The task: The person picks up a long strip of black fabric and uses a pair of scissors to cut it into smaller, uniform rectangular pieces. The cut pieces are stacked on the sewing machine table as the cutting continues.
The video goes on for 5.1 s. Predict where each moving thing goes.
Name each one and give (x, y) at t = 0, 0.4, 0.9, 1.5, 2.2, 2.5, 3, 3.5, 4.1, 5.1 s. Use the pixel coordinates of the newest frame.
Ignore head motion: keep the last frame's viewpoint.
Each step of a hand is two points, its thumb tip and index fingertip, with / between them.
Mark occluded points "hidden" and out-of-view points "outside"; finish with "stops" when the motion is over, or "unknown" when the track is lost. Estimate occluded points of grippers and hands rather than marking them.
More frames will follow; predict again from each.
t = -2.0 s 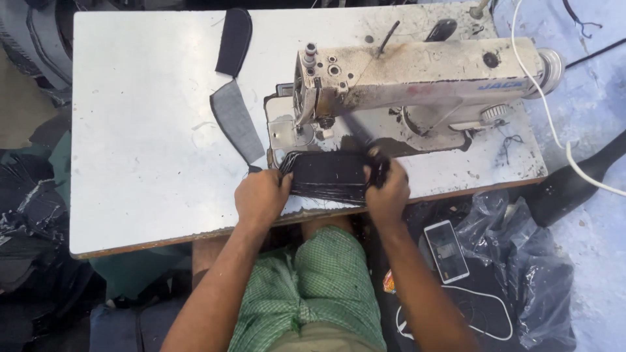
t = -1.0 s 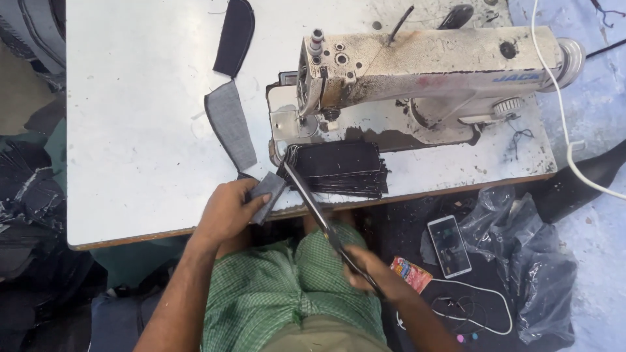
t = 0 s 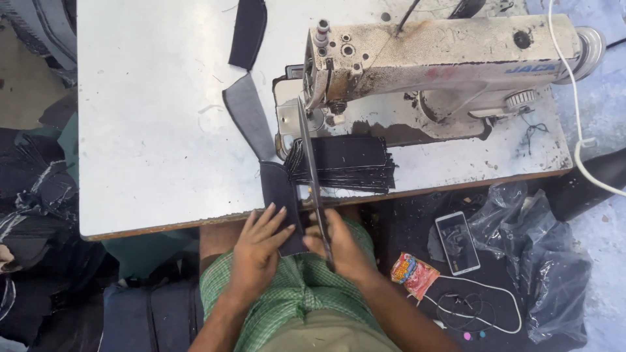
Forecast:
large black tailor scissors: (315, 186) (300, 193) (373, 195) (370, 142) (278, 130) (296, 133) (348, 243) (336, 226) (373, 166) (401, 132)
long strip of linked black and grey fabric pieces: (249, 119) (255, 118) (234, 133) (263, 110) (253, 131) (251, 135) (255, 140) (250, 140) (282, 132) (258, 100)
left hand: (272, 245)/(292, 226) (235, 190)/(262, 153) (249, 205)/(242, 207) (291, 171)/(282, 178) (260, 206)/(253, 203) (255, 200)/(254, 197) (254, 201)/(255, 192) (252, 206)/(252, 201) (290, 232)/(286, 225) (298, 156)/(284, 174)
right hand: (306, 240)/(312, 219) (292, 249)/(299, 221) (360, 239)/(372, 214) (366, 163)/(388, 151) (294, 161)/(308, 138) (303, 172)/(321, 142) (370, 289)/(356, 265) (353, 267)/(346, 248) (337, 223)/(350, 196) (381, 155)/(408, 144)

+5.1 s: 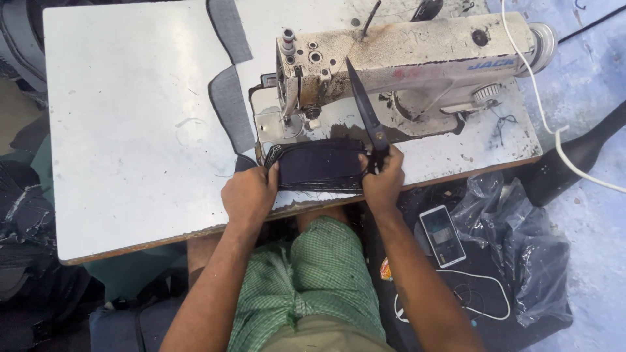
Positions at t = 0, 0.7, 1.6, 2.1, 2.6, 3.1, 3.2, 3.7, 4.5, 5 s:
large black tailor scissors: (377, 133) (272, 150) (323, 250) (311, 212) (338, 208) (409, 164) (407, 144) (349, 199) (326, 233) (323, 230)
long strip of linked black and grey fabric pieces: (232, 112) (226, 114) (227, 139) (234, 136) (223, 145) (223, 148) (224, 146) (228, 124) stops
left hand: (277, 165)/(265, 184) (257, 211)/(249, 207) (253, 207)/(250, 202) (271, 242)/(271, 236) (231, 207)/(236, 205) (257, 245)/(256, 236) (259, 221)/(257, 214) (260, 189)/(258, 186) (257, 195)/(256, 190) (252, 201)/(252, 197)
right hand: (359, 157)/(384, 144) (294, 172)/(302, 152) (342, 293)/(330, 269) (310, 263)/(316, 231) (323, 256)/(332, 229) (379, 199)/(403, 178) (375, 168)/(401, 149) (347, 243)/(355, 216) (344, 276)/(337, 252) (339, 273)/(335, 251)

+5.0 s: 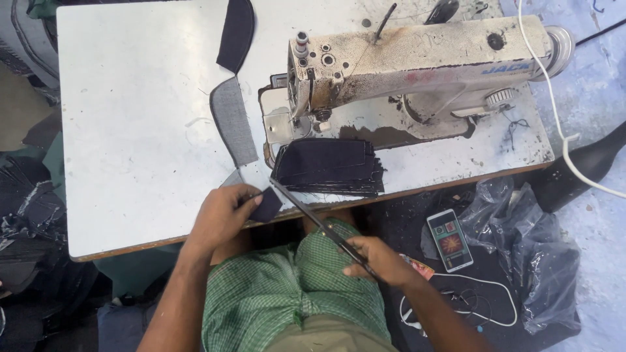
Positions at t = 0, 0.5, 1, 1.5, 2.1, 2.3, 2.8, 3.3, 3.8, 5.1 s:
large black tailor scissors: (328, 231) (340, 203) (390, 130) (284, 147) (323, 206) (337, 252) (325, 235) (379, 188) (354, 134) (313, 164)
long strip of linked black and grey fabric pieces: (233, 121) (251, 154) (237, 104) (239, 96) (237, 137) (237, 140) (234, 142) (242, 153) (229, 119) (223, 138)
left hand: (258, 201)/(258, 196) (280, 270)/(279, 251) (289, 164)/(277, 178) (285, 178)/(268, 188) (255, 209)/(255, 203) (254, 210)/(254, 203) (247, 229)/(249, 229) (273, 264)/(258, 256) (286, 163)/(275, 179) (259, 207)/(256, 201)
right hand: (343, 275)/(339, 253) (324, 256)/(333, 225) (370, 151)/(397, 139) (306, 165)/(313, 144) (332, 255)/(327, 224) (356, 299)/(343, 272) (339, 283)/(338, 255) (352, 235)/(369, 205) (361, 156)/(374, 137) (323, 205)/(334, 170)

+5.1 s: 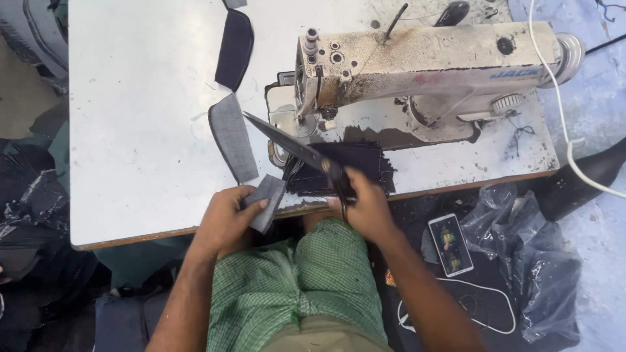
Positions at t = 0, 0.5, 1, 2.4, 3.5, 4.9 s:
large black tailor scissors: (321, 162) (335, 254) (331, 248) (311, 233) (303, 149) (332, 234)
long strip of linked black and grey fabric pieces: (232, 133) (230, 135) (228, 138) (253, 150) (253, 94) (234, 149)
left hand: (265, 203)/(262, 197) (264, 206)/(261, 199) (262, 207)/(260, 199) (270, 239)/(289, 220) (297, 180)/(290, 180) (251, 237)/(255, 232)
right hand: (329, 204)/(341, 169) (350, 299)/(339, 272) (345, 292)/(338, 270) (304, 286)/(311, 253) (318, 170)/(330, 149) (342, 282)/(342, 254)

